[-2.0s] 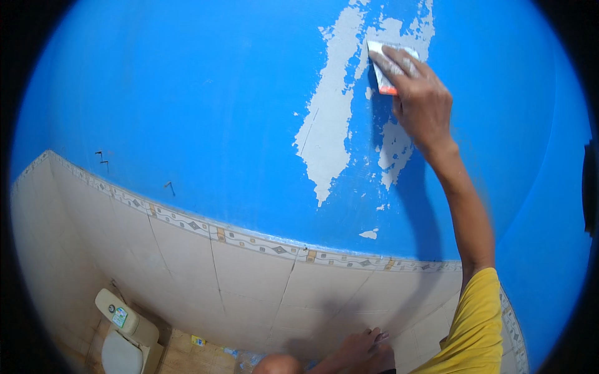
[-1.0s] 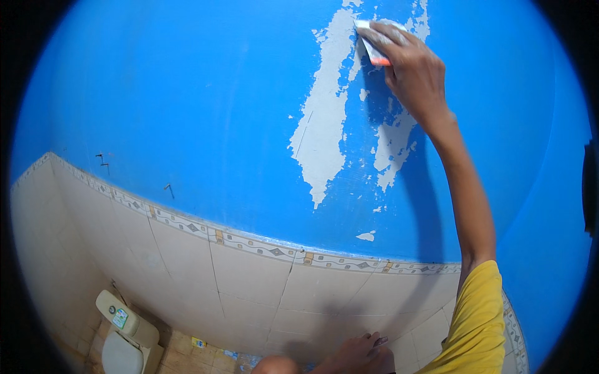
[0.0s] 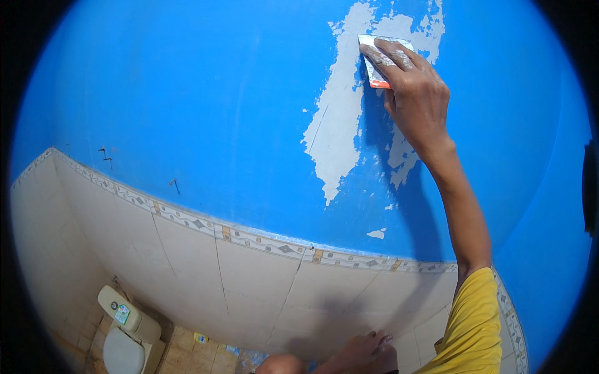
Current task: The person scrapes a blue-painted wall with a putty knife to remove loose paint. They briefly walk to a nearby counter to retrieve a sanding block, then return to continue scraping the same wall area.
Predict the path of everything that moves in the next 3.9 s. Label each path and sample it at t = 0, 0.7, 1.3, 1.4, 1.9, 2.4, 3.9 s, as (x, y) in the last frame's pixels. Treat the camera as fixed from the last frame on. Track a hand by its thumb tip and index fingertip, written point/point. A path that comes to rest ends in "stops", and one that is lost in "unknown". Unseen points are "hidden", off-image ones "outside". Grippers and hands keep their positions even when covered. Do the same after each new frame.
wide metal putty scraper with orange grip: (387, 62) (388, 73) (390, 66) (393, 55) (394, 62) (390, 42) (397, 44)
right hand: (390, 75)/(368, 50) (391, 86)/(371, 61) (389, 77)/(372, 49) (393, 74)/(376, 45) (395, 78)/(379, 50) (389, 58)/(373, 28) (403, 57)/(379, 29)

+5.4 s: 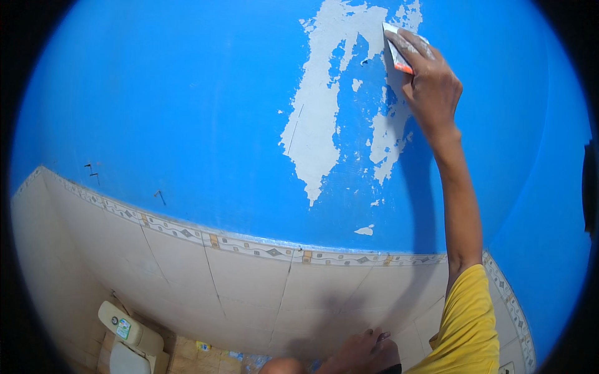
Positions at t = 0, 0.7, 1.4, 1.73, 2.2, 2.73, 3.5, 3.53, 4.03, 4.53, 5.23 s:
wide metal putty scraper with orange grip: (406, 50) (408, 54) (404, 35) (406, 40) (409, 42) (408, 32) (416, 19) (420, 29) (430, 173) (423, 145) (427, 132)
right hand: (403, 64)/(391, 34) (407, 66)/(393, 38) (402, 50)/(393, 22) (406, 54)/(394, 27) (412, 59)/(396, 29) (409, 51)/(394, 23) (417, 36)/(409, 10) (418, 50)/(407, 22) (430, 166)/(434, 156) (417, 134)/(421, 129) (427, 123)/(431, 119)

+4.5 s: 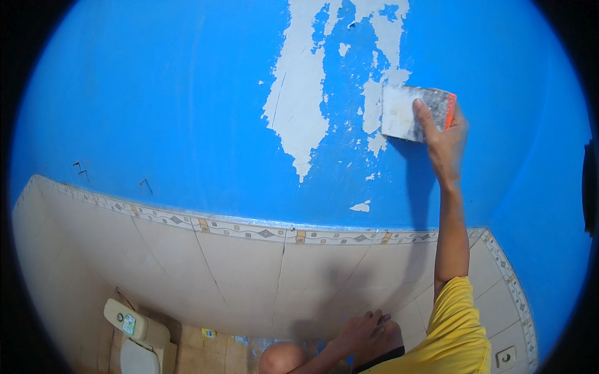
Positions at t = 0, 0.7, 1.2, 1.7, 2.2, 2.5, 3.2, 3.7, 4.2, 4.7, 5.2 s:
wide metal putty scraper with orange grip: (417, 113) (422, 100) (429, 87) (433, 77) (425, 73) (412, 74) (417, 44) (411, 30) (406, 23) (412, 7) (404, 2)
right hand: (411, 102)/(414, 97) (421, 90)/(425, 86) (426, 78)/(429, 76) (430, 67)/(432, 66) (426, 61)/(428, 56) (418, 59)/(422, 57) (423, 31)/(425, 28) (412, 14)/(416, 15) (402, 6)/(404, 2) outside outside

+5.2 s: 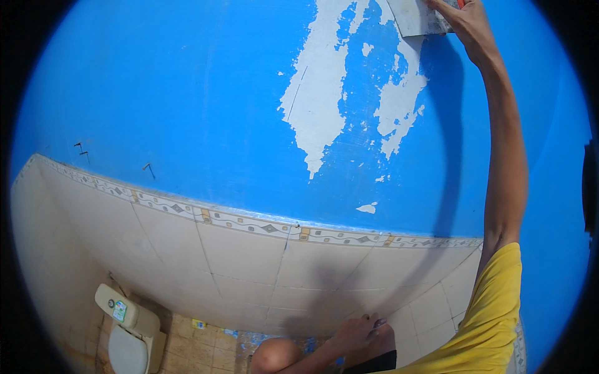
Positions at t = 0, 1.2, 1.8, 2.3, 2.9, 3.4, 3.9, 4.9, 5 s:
wide metal putty scraper with orange grip: (423, 12) (387, 16) (374, 30) (378, 30) (379, 29) (387, 24) (380, 22) (404, 17) (390, 26)
right hand: outside (380, 0)/outside (373, 8)/(380, 6) (373, 8)/(382, 6) (373, 15)/(378, 11) (389, 5)/(396, 6) (382, 1)/(393, 3) (390, 5)/(400, 3) (386, 10)/(395, 6)

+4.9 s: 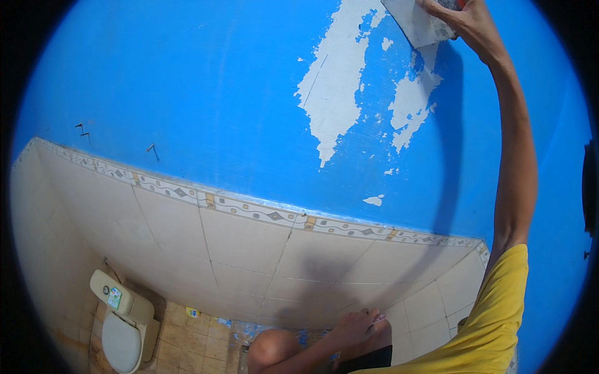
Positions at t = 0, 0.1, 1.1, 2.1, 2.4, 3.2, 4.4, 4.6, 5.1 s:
wide metal putty scraper with orange grip: (422, 17) (408, 24) (394, 26) (398, 34) (398, 36) (400, 36) (412, 24) (401, 25) (394, 28)
right hand: (410, 4)/(419, 2) (406, 8)/(414, 5) (396, 8)/(404, 7) (395, 21)/(401, 14) (393, 27)/(401, 22) (393, 30)/(399, 24) (405, 11)/(413, 10) (402, 6)/(410, 5) (395, 12)/(400, 6)

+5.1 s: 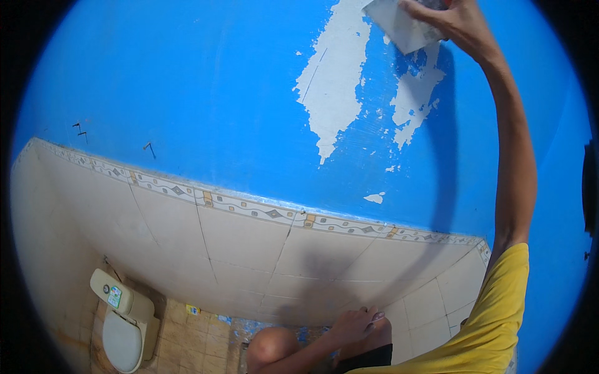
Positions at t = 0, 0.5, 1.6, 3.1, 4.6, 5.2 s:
wide metal putty scraper with orange grip: (407, 21) (418, 43) (372, 141) (362, 150) (357, 169) (403, 221)
left hand: (375, 325)/(373, 313) (375, 324)/(376, 313) (376, 322)/(372, 313) (377, 322)/(374, 312) (373, 326)/(370, 315) (362, 327)/(359, 315)
right hand: (409, 4)/outside (405, 47)/(406, 29) (371, 141)/(375, 123) (360, 145)/(365, 126) (352, 174)/(356, 154) (401, 226)/(414, 210)

